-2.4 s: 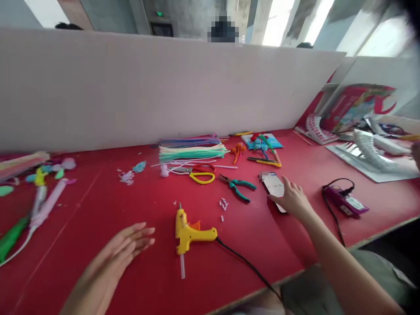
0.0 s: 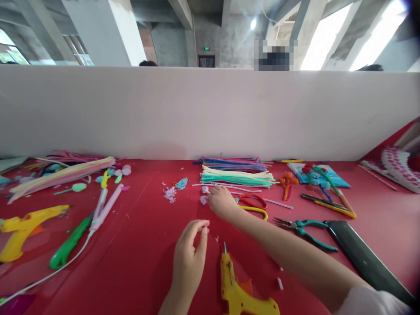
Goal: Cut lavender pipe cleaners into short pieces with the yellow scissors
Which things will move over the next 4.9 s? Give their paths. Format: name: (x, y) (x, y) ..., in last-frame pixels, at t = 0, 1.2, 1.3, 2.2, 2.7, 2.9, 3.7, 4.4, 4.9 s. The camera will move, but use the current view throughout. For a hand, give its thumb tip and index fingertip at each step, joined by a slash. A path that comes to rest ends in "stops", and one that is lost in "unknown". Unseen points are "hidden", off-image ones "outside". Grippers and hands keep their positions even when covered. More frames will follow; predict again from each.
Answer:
lavender pipe cleaners: (243, 193) (236, 158) (252, 159) outside outside outside outside outside outside
left hand: (206, 232)/(209, 225) (207, 232)/(211, 229) (206, 231)/(210, 227) (212, 280)/(212, 251) (223, 269)/(228, 280) (247, 286)/(253, 298) (277, 295)/(281, 296) (272, 298)/(277, 305) (270, 301)/(277, 304)
right hand: (211, 202)/(212, 201) (241, 166)/(243, 166) (253, 160)/(252, 161) outside (245, 270)/(237, 255) (264, 269)/(252, 267) (288, 284)/(277, 292) stops

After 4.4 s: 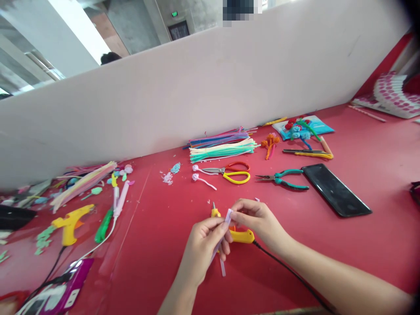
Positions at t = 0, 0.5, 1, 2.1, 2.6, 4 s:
yellow and red scissors: (226, 172) (226, 172) (226, 172) (226, 172) (226, 172) (257, 203)
lavender pipe cleaners: (216, 247) (216, 248) (219, 243) (185, 226) (203, 218) (236, 223)
yellow hot glue gun: (234, 235) (234, 235) (234, 235) (226, 232) (272, 161) (266, 166)
left hand: (226, 224)/(234, 229) (226, 226)/(234, 228) (228, 226)/(234, 228) (190, 221)/(195, 223) (205, 219)/(211, 220) (235, 223)/(243, 233)
right hand: (235, 215)/(233, 219) (235, 215)/(233, 220) (234, 217)/(233, 223) (247, 237)/(235, 233) (288, 168)/(280, 161) (247, 219)/(247, 224)

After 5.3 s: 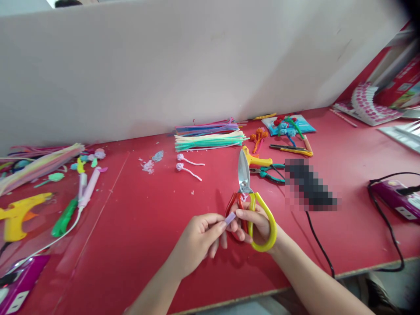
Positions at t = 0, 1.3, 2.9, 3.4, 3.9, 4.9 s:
yellow and red scissors: (248, 199) (251, 201) (275, 239) (267, 249) (267, 245) (268, 245)
lavender pipe cleaners: (226, 222) (223, 223) (220, 218) (225, 208) (228, 207) (230, 207)
left hand: (225, 222)/(236, 229) (223, 222)/(229, 234) (220, 218)/(220, 230) (224, 209)/(227, 217) (226, 210)/(231, 217) (228, 208)/(232, 216)
right hand: (237, 212)/(235, 222) (232, 214)/(230, 219) (266, 251)/(274, 257) (261, 266)/(271, 267) (259, 253)/(274, 263) (262, 258)/(270, 265)

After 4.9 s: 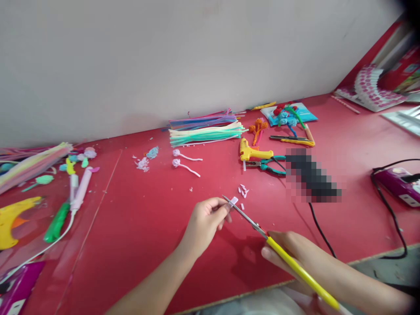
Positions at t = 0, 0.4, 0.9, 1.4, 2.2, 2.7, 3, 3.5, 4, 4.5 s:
yellow and red scissors: (272, 242) (271, 240) (271, 235) (267, 225) (249, 224) (236, 223) (236, 224) (239, 197) (235, 203) (237, 198)
lavender pipe cleaners: (230, 204) (232, 204) (234, 203) (196, 255) (180, 260) (179, 261) (179, 261) (181, 272) (184, 271) (186, 267)
left hand: (228, 205)/(233, 213) (230, 206)/(235, 213) (233, 203)/(236, 210) (234, 199)/(234, 208) (212, 201)/(211, 210) (211, 205)/(209, 214) (211, 204)/(211, 213) (223, 215)/(225, 228) (224, 218)/(226, 230) (222, 220)/(223, 230)
right hand: (265, 256)/(274, 261) (265, 251)/(278, 259) (263, 246)/(278, 258) (259, 224)/(278, 248) unknown

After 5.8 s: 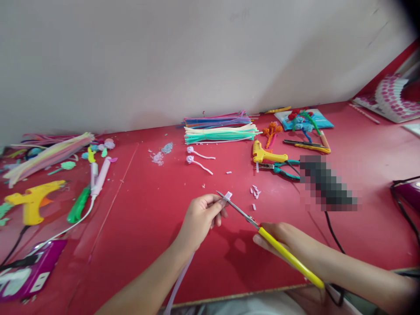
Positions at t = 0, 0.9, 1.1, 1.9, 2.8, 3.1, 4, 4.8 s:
yellow and red scissors: (263, 233) (258, 229) (254, 226) (256, 212) (246, 206) (247, 203) (268, 227) (264, 231)
lavender pipe cleaners: (189, 262) (188, 262) (189, 259) (191, 257) (198, 260) (201, 254) (194, 258) (191, 261)
left hand: (225, 201)/(227, 208) (224, 202)/(227, 209) (223, 201)/(226, 207) (225, 206)/(228, 213) (239, 218)/(239, 227) (237, 220)/(238, 226) (223, 201)/(226, 207) (225, 202)/(229, 209)
right hand: (258, 243)/(272, 250) (252, 238)/(269, 246) (247, 228)/(263, 242) (247, 219)/(266, 237) (245, 216)/(244, 219) (245, 215)/(245, 219) (266, 241)/(275, 243) (260, 241)/(274, 246)

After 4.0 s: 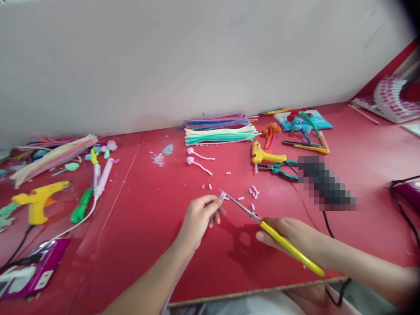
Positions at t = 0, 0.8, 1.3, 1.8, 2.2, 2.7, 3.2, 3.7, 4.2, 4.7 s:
yellow and red scissors: (266, 227) (262, 230) (262, 230) (263, 230) (258, 229) (253, 223) (252, 220) (246, 195) (246, 196) (247, 193)
left hand: (222, 201)/(225, 207) (224, 201)/(228, 208) (225, 202)/(228, 209) (226, 205)/(229, 213) (225, 204)/(227, 210) (223, 205)/(225, 210) (223, 203)/(224, 210) (233, 211)/(235, 223) (235, 211)/(236, 222) (229, 209)/(231, 217)
right hand: (264, 240)/(273, 242) (258, 240)/(272, 245) (259, 237)/(272, 246) (261, 239)/(273, 249) (255, 236)/(267, 247) (244, 226)/(265, 241) (245, 225)/(263, 236) (237, 209)/(239, 215) (242, 210)/(244, 218) (241, 205)/(249, 215)

